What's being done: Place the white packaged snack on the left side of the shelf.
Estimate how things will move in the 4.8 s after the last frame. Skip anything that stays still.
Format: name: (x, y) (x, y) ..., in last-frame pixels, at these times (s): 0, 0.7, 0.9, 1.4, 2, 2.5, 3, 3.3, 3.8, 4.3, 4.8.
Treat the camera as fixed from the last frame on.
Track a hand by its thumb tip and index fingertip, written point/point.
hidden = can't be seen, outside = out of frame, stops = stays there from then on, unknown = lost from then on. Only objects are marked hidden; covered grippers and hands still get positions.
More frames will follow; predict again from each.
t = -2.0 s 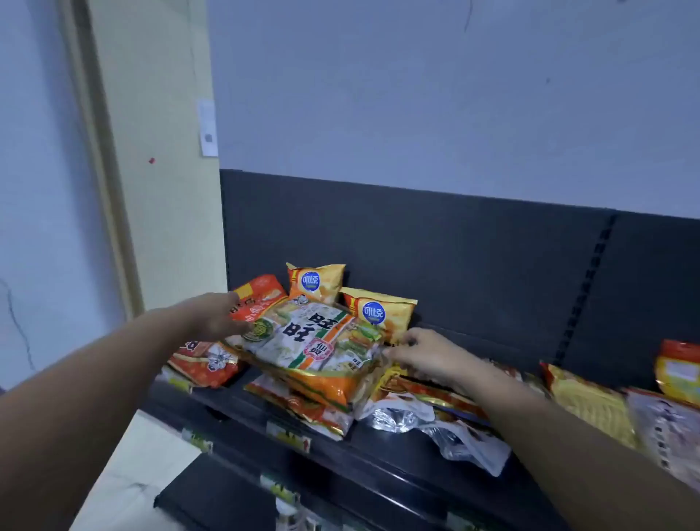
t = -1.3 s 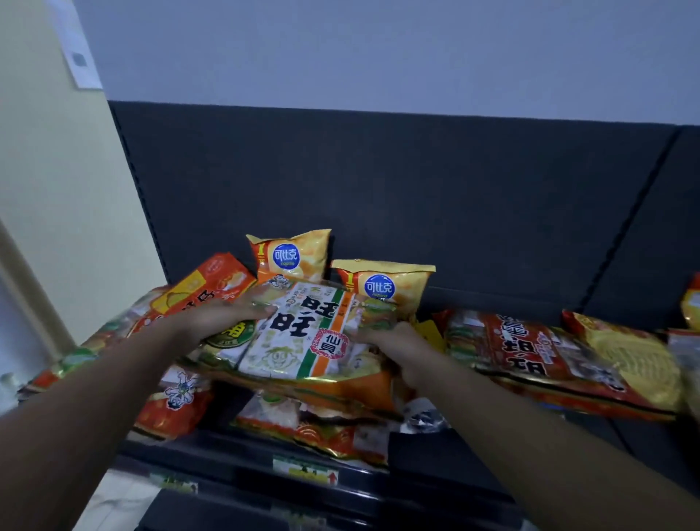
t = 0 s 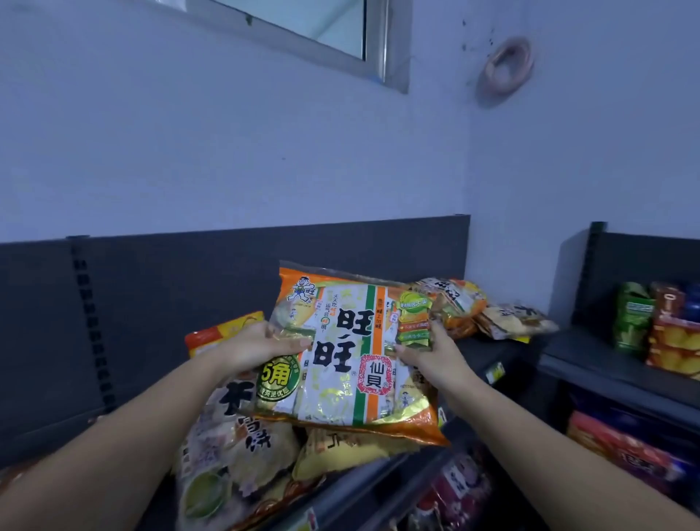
white and orange rice cracker bag: (348, 354) (385, 313) (391, 319) (418, 321) (478, 333) (434, 314) (361, 318) (318, 333) (219, 378) (209, 393) (218, 390)
left hand: (316, 341)/(299, 336) (359, 301)/(350, 302) (367, 307)/(363, 299) (398, 311)/(392, 306) (455, 324)/(438, 323) (422, 305)/(411, 308) (363, 308)/(335, 318) (302, 323)/(256, 326) (174, 368)/(140, 370) (166, 392)/(135, 393) (334, 323)/(303, 317)
right hand: (391, 346)/(400, 325) (418, 309)/(425, 295) (424, 316)/(430, 304) (450, 312)/(453, 302) (512, 320)/(512, 316) (460, 300)/(457, 297) (385, 298)/(385, 295) (347, 309)/(349, 305) (245, 345)/(250, 322) (233, 370)/(236, 349) (338, 331)/(335, 330)

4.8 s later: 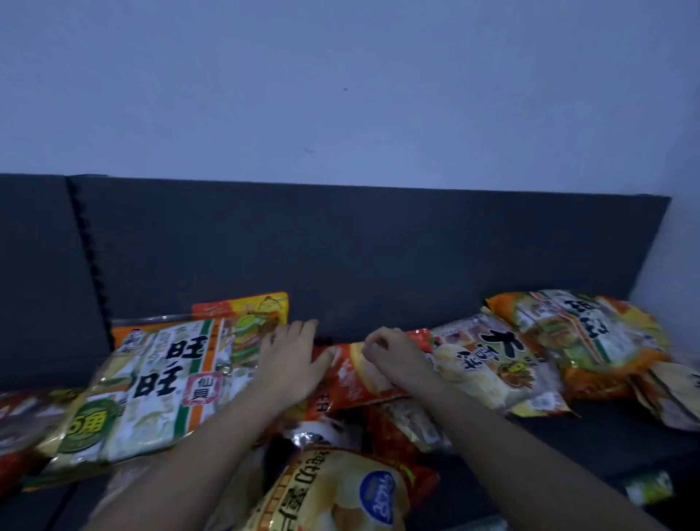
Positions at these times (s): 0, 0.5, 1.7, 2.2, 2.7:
white and orange rice cracker bag: (574, 330) (605, 319) (611, 305) (546, 290) (307, 282)
left hand: (341, 341)/(317, 316) (512, 352)/(494, 326) (575, 333)/(546, 304) (494, 303)/(451, 249) (261, 283)/(245, 286)
right hand: (362, 348)/(362, 343) (595, 359)/(595, 366) (632, 304)/(644, 292) (547, 240)/(517, 218) (341, 268)/(382, 221)

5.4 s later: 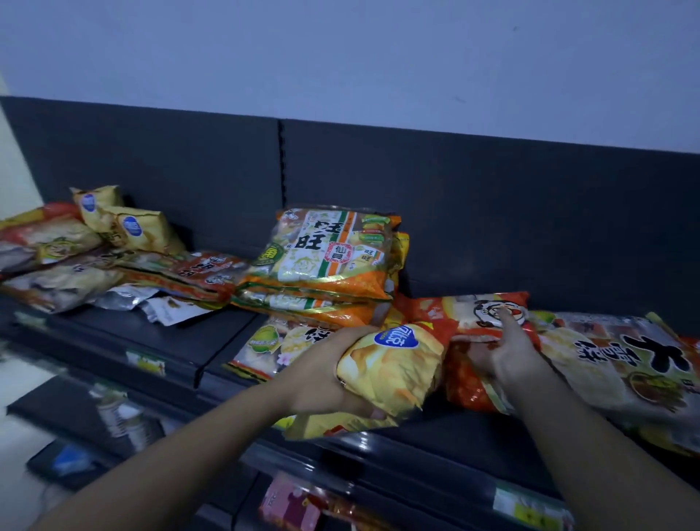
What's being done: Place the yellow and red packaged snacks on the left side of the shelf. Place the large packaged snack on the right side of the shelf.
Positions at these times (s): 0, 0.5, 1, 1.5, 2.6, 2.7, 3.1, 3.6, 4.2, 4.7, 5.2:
yellow potato chip bag with red top: (377, 374) (246, 340) (84, 301) (9, 287) (112, 256) (104, 252) (107, 239) (107, 239) (107, 239) hidden hidden
red snack bag with cartoon face: hidden hidden (315, 98) (177, 185) (167, 241) (164, 241) (143, 230) (112, 224) (112, 224) hidden hidden
large red cracker bag with green landscape back: (191, 274) (191, 274) (191, 274) (191, 274) (191, 274) (198, 256) (190, 250) (171, 212) (201, 179) (339, 215) (595, 351)
left hand: (378, 414)/(377, 335) (259, 369)/(246, 304) (83, 317)/(70, 261) (4, 293)/outside (97, 258)/(118, 213) (96, 249)/(126, 212) (158, 260)/(175, 220) (157, 238)/(189, 219) (192, 152)/(180, 157) (321, 203)/(350, 193) (560, 338)/(545, 267)

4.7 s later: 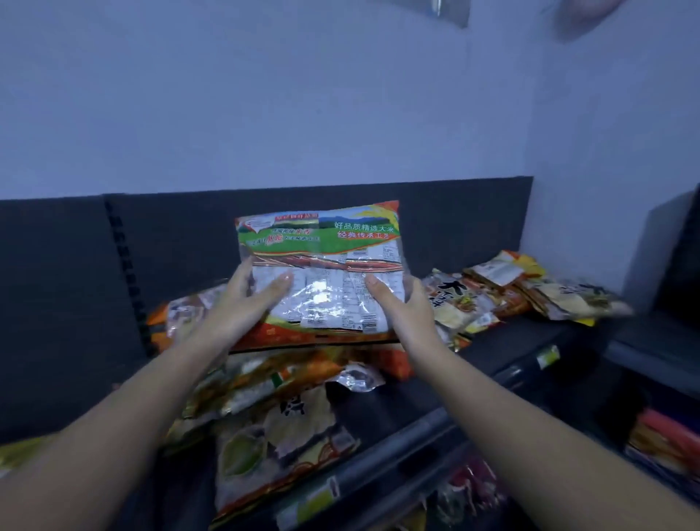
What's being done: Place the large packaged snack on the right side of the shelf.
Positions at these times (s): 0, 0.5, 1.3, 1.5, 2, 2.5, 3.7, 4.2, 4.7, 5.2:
large red cracker bag with green landscape back: (323, 274) (470, 291) (493, 249) (498, 242) (497, 263) (508, 261) (521, 262) stops
clear snow rice cracker bag: (574, 299) (574, 299) (574, 299) (574, 299) (574, 299) (574, 299) (588, 277) (584, 211) (491, 217) (454, 280)
left hand: (292, 271)/(282, 255) (452, 293)/(413, 260) (486, 244)/(453, 231) (496, 237)/(459, 221) (492, 263)/(460, 250) (493, 267)/(465, 248) (574, 310)/(576, 288) (537, 253)/(525, 242) (439, 230)/(421, 230) (383, 290)/(360, 294)
right hand: (373, 273)/(395, 268) (515, 288)/(531, 270) (520, 250)/(521, 240) (520, 234)/(513, 243) (497, 258)/(500, 247) (516, 255)/(516, 253) (581, 275)/(592, 284) (599, 205)/(609, 204) (481, 235)/(477, 231) (454, 274)/(428, 269)

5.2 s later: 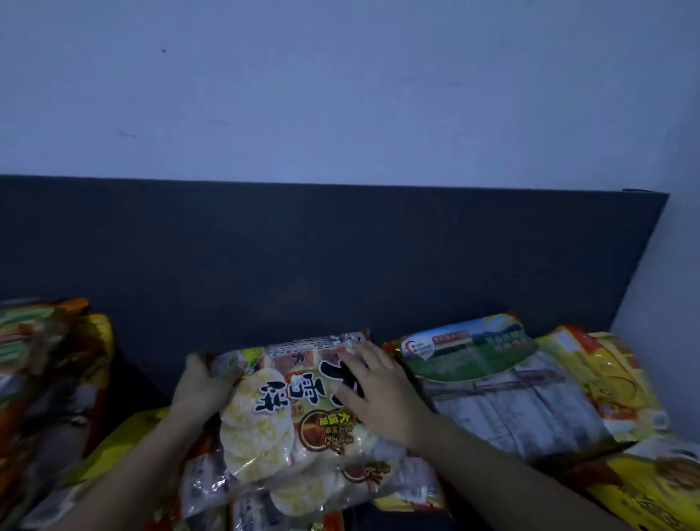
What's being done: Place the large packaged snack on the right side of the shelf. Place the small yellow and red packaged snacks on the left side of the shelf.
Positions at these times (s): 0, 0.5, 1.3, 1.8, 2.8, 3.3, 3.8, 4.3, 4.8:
large red cracker bag with green landscape back: (503, 394) (516, 439) (526, 323) (290, 300) (285, 298) stops
clear snow rice cracker bag: (290, 414) (328, 398) stops
red and yellow mini bun snack bag: (591, 378) (591, 378) (591, 378) (591, 378) (549, 365) (551, 368) (564, 339) (450, 249) hidden
yellow and white walnut pouch: (651, 482) (651, 482) (651, 482) (651, 482) (651, 482) (687, 500) outside (580, 340) outside
left hand: (246, 364)/(218, 358) (474, 403)/(432, 372) (503, 283)/(467, 236) (279, 296)/(218, 253) (537, 422)/(523, 357) (543, 401)/(530, 347) (537, 348)/(531, 332) (432, 282)/(433, 275) outside
right hand: (333, 386)/(338, 346) (505, 359)/(535, 339) (580, 258)/(601, 257) (325, 297)/(356, 238) (595, 422)/(605, 415) (695, 471)/outside outside (549, 306)/(553, 299) outside/(28, 306)

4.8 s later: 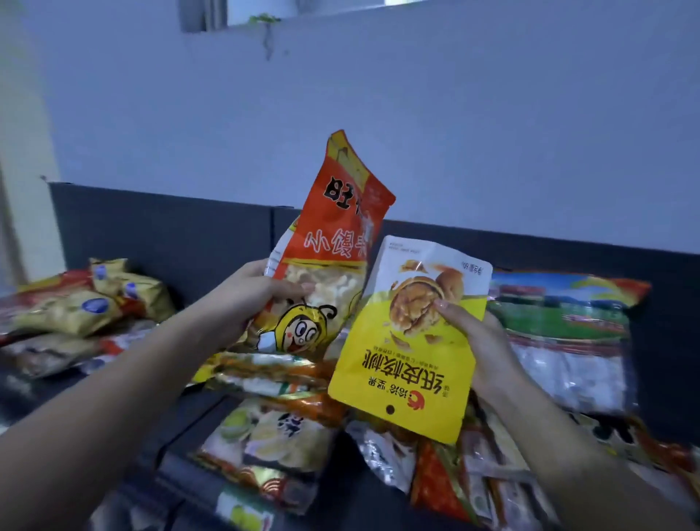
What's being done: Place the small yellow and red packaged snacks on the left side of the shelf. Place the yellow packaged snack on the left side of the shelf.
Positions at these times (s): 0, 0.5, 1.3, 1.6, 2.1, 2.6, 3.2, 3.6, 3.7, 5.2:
red and yellow mini bun snack bag: (326, 257) outside (130, 272) (135, 317) (111, 304) hidden hidden hidden hidden hidden
yellow and white walnut pouch: (413, 337) (122, 363) (189, 300) (208, 309) (181, 299) (198, 306) hidden hidden hidden hidden
left hand: (315, 293)/(308, 291) outside (113, 299)/(111, 287) (153, 337)/(143, 337) (177, 329)/(190, 295) (312, 332)/(341, 313) outside outside outside outside
right hand: (430, 302)/(427, 297) (142, 328)/(147, 322) (200, 276)/(199, 272) (202, 307)/(197, 309) (205, 306)/(209, 301) (363, 338)/(372, 318) outside outside outside outside

